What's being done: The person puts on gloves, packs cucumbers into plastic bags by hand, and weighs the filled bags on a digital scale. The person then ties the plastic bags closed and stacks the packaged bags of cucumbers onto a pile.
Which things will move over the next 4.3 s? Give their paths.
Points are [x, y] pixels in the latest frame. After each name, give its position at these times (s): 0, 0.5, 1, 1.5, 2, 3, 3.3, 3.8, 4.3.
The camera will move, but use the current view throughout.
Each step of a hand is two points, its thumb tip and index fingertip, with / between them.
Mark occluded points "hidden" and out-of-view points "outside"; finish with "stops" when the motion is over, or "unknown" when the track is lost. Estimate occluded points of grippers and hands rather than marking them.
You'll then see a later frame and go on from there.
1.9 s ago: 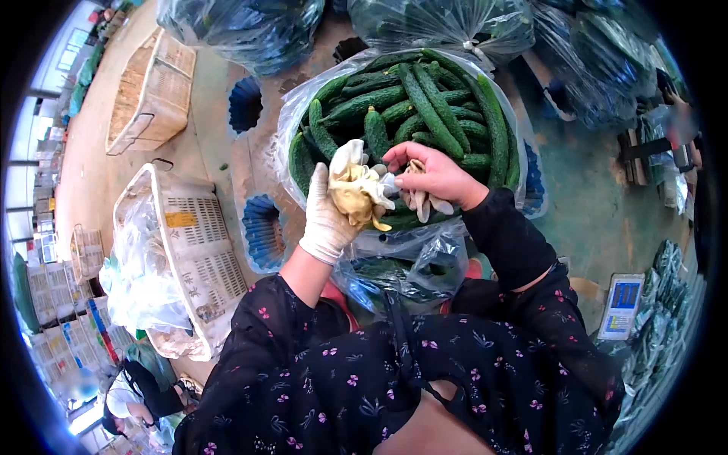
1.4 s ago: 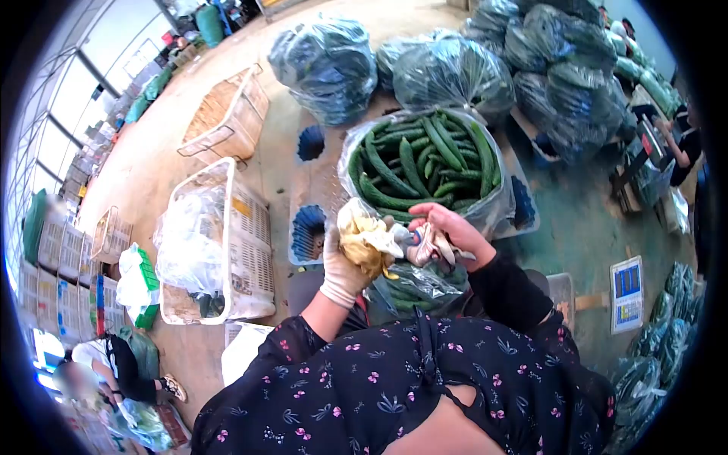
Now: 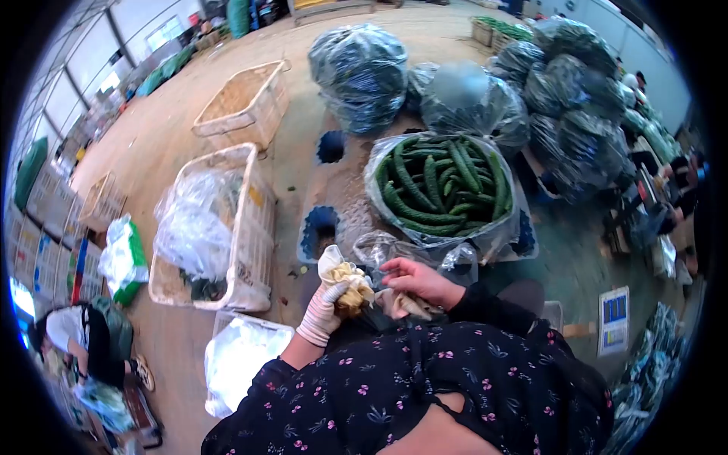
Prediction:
striped knit work glove: [405, 305] [454, 304] [449, 290] [438, 281] [380, 236] [403, 269] [424, 261] [417, 276] [398, 299]
yellow rubber glove: [349, 292] [430, 283] [430, 259] [465, 236] [508, 254] [419, 280] stops
pale yellow rubber glove with white cuff: [336, 267] [450, 261] [425, 243] [455, 214] [497, 235] [435, 276] hidden hidden hidden
left hand: [345, 283]/[352, 268] [431, 282]/[432, 261] [434, 291]/[442, 282] [440, 285]/[437, 289] [358, 235]/[381, 234] [387, 270]/[402, 269] [375, 273]/[390, 277] [399, 294]/[398, 270] [397, 298]/[409, 300]
right hand: [389, 284]/[382, 270] [430, 276]/[425, 267] [442, 247]/[435, 239] [476, 234]/[471, 225] [516, 251]/[512, 235] [433, 258]/[430, 252] [451, 239]/[447, 244] [438, 254]/[429, 259] [408, 301]/[407, 289]

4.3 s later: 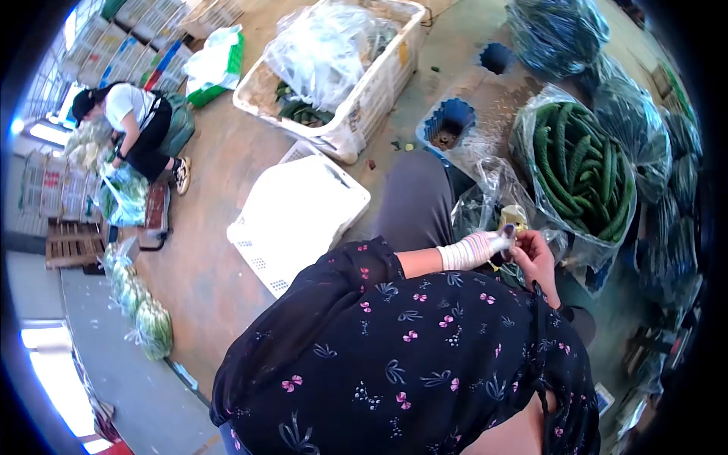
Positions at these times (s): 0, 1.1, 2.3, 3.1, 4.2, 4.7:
striped knit work glove: [506, 240] [522, 261] [615, 262] [597, 255] hidden hidden
yellow rubber glove: [514, 221] [514, 221] [514, 221] [514, 221] [511, 233] [550, 217]
left hand: [510, 239]/[512, 248] [531, 251]/[524, 254] [591, 300]/[587, 295] [566, 338]/[557, 327] [512, 183]/[508, 184] [530, 194]/[530, 183]
right hand: [514, 248]/[519, 237] [522, 263]/[533, 242] [618, 266]/[619, 246] [625, 233]/[598, 189] [516, 218]/[519, 214] [565, 210]/[559, 219]

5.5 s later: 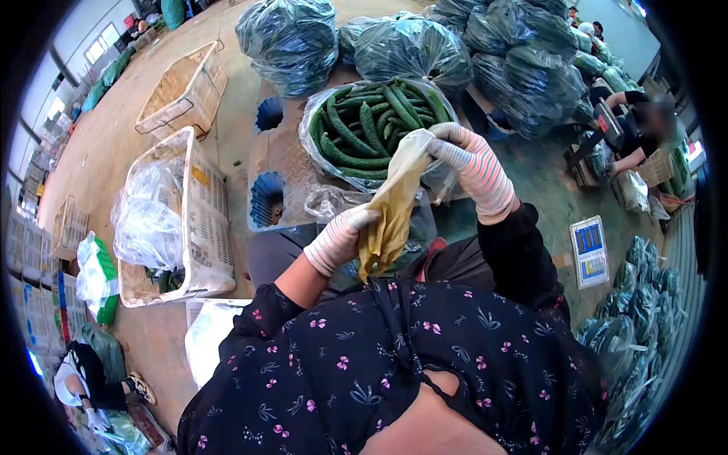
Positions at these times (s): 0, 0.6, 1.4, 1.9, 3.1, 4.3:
yellow rubber glove: [392, 207] [409, 212] [409, 214] [420, 195] [375, 230] [374, 239]
left hand: [381, 215]/[400, 205] [360, 218]/[393, 215] [341, 207]/[380, 221] [352, 214]/[364, 216] [371, 224]/[369, 216] [374, 222]/[374, 232]
right hand: [432, 142]/[425, 144] [451, 133]/[442, 134] [462, 143]/[454, 143] [415, 177]/[412, 179] [385, 222]/[388, 216] [382, 258]/[375, 247]

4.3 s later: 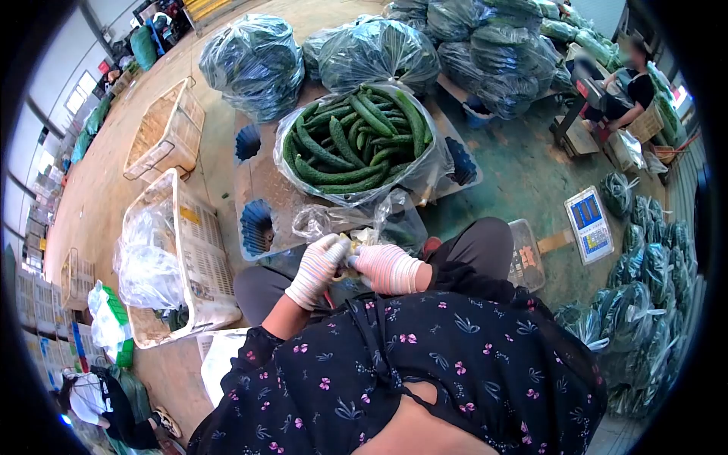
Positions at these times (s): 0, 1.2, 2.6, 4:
yellow rubber glove: [350, 257] [338, 191] [333, 212] [326, 152]
left hand: [347, 241]/[349, 250] [378, 219]/[367, 223] [367, 211]/[362, 211] [378, 202]/[374, 197]
right hand: [363, 274]/[355, 263] [338, 191]/[329, 192] [343, 198]/[328, 203] [319, 113]/[277, 120]

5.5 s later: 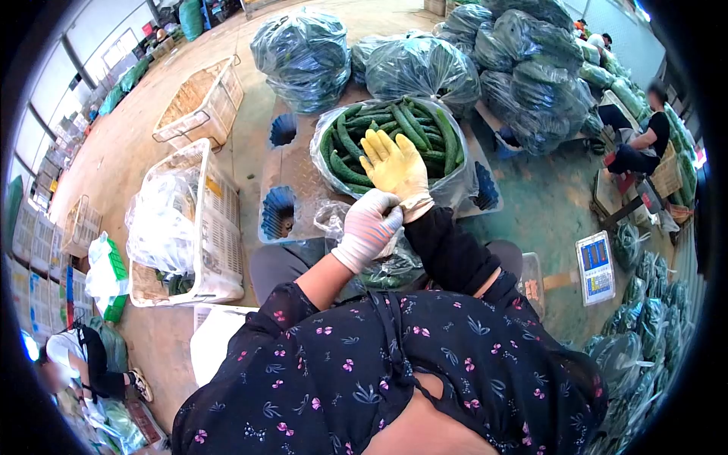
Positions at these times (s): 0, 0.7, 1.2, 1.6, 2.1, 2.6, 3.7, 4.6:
yellow rubber glove: [397, 168] [401, 169] [402, 193] [405, 186] hidden hidden hidden hidden
left hand: [399, 212]/[397, 204] [413, 245]/[417, 234] [378, 181]/[389, 171] [389, 190]/[401, 183] [345, 223]/[348, 227] [398, 238]/[396, 234] [421, 265]/[417, 271] [364, 252]/[364, 254]
right hand: [404, 136]/[378, 130] [421, 127]/[373, 123] [438, 145]/[368, 131] [421, 143]/[372, 133] [408, 210]/[402, 216] [385, 237]/[385, 225] [378, 244]/[381, 234] [382, 241]/[384, 242]

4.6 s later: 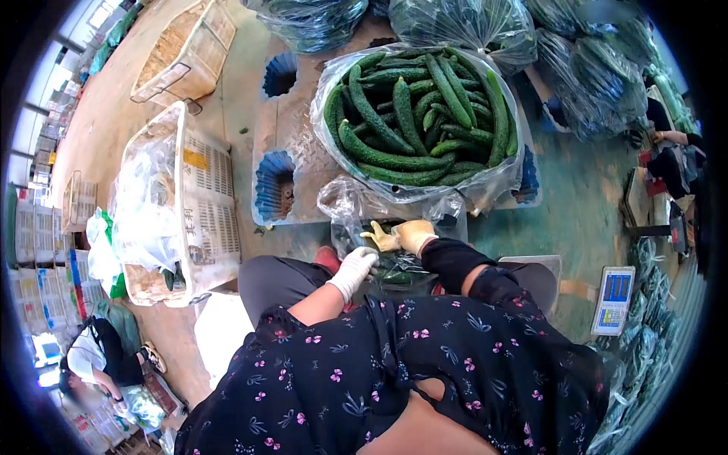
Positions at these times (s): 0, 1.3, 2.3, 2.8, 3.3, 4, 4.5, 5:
pale yellow rubber glove with white cuff: [382, 238] [392, 256] [428, 249] [413, 274] [379, 266] [378, 266] [370, 281] [361, 255]
left hand: [377, 255]/[377, 253] [342, 262]/[355, 256] [417, 307]/[410, 272] [371, 293]/[386, 295] [401, 296]/[391, 248] [347, 242]/[369, 237] [345, 243]/[353, 241] [332, 237]/[335, 218]
right hand: [400, 236]/[402, 235] [442, 240]/[426, 248] [484, 254]/[461, 259] [505, 230]/[494, 241] [410, 301]/[397, 300] [417, 311]/[422, 295] [417, 295]/[417, 286] [429, 314]/[429, 307]

